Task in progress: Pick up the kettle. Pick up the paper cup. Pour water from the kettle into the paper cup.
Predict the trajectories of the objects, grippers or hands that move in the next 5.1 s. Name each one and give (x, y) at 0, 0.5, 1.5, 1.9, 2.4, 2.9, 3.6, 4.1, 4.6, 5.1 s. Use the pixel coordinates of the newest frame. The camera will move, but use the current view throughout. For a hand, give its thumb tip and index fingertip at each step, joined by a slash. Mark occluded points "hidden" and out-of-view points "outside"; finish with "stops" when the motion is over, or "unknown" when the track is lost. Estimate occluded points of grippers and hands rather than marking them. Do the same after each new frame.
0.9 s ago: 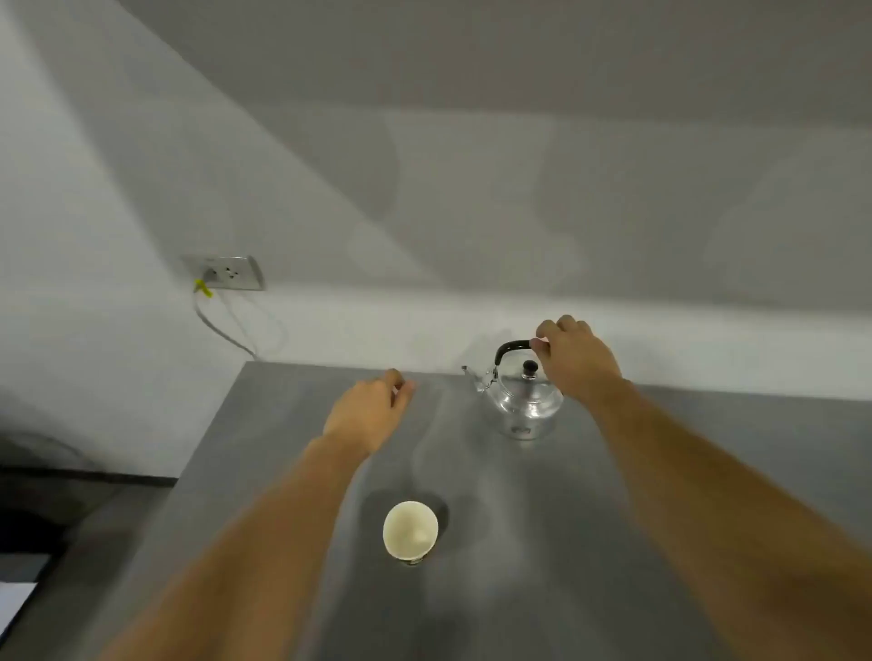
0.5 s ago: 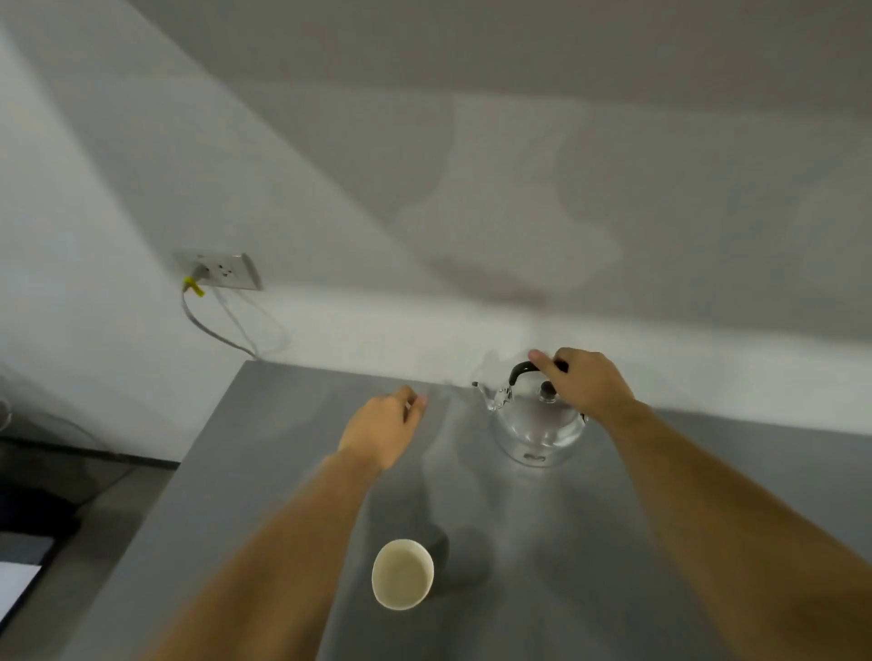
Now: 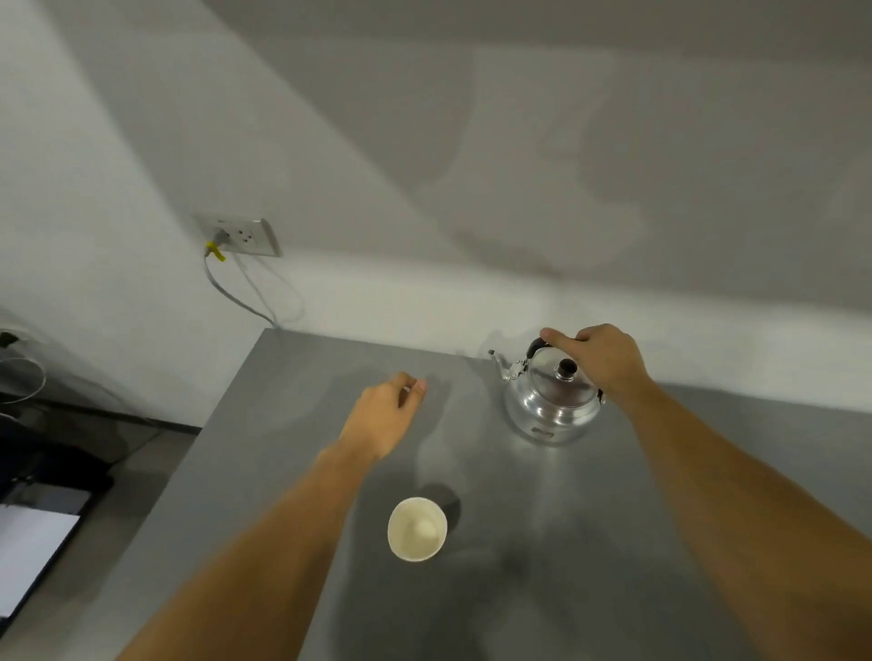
silver metal kettle with black handle: (552, 398) (547, 454) (514, 538) (515, 520) (522, 504) stops
left hand: (421, 382)/(417, 395) (433, 569)/(401, 492) (441, 556)/(423, 512) (444, 555)/(427, 509) stops
right hand: (543, 330)/(586, 365) (540, 375)/(594, 425) (442, 494)/(494, 506) (429, 493)/(483, 490) (420, 490)/(473, 492) (416, 492)/(472, 490) (418, 489)/(469, 488) (418, 489)/(469, 494) stops

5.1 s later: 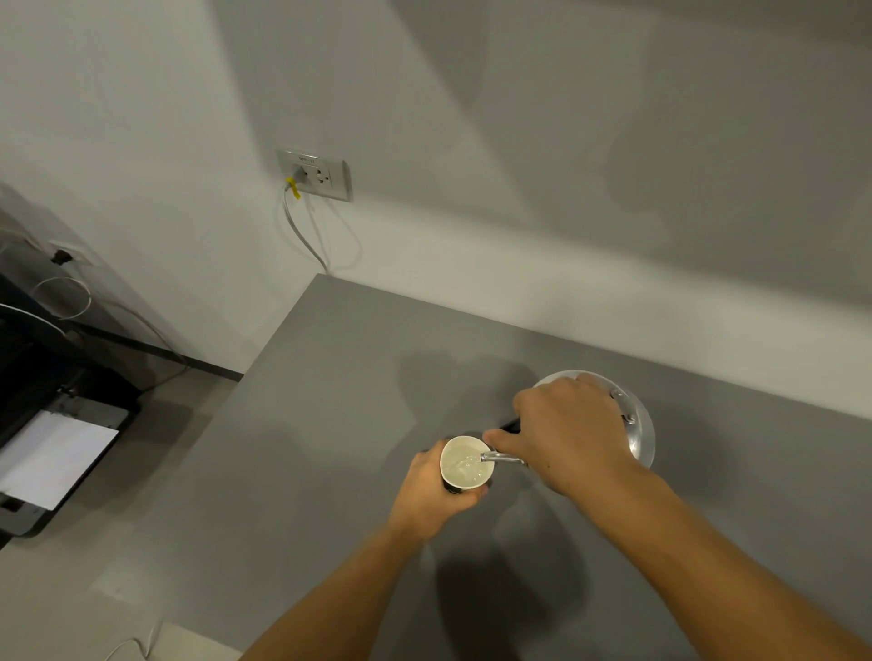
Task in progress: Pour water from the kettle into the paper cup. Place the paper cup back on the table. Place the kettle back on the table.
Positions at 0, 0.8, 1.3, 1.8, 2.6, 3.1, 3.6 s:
silver metal kettle with black handle: (589, 435) (577, 460) (591, 505) (630, 541) (665, 413) (644, 367) (637, 368)
left hand: (493, 484)/(482, 442) (488, 492)/(476, 450) (478, 496)/(459, 468) (467, 525)/(457, 523) (571, 441)/(552, 469) (582, 397)/(564, 422) (585, 397)/(565, 424)
right hand: (485, 418)/(531, 424) (506, 423)/(548, 430) (538, 442)/(579, 469) (581, 468)/(639, 505) (645, 341)/(708, 375) (630, 303)/(680, 330) (633, 302)/(662, 331)

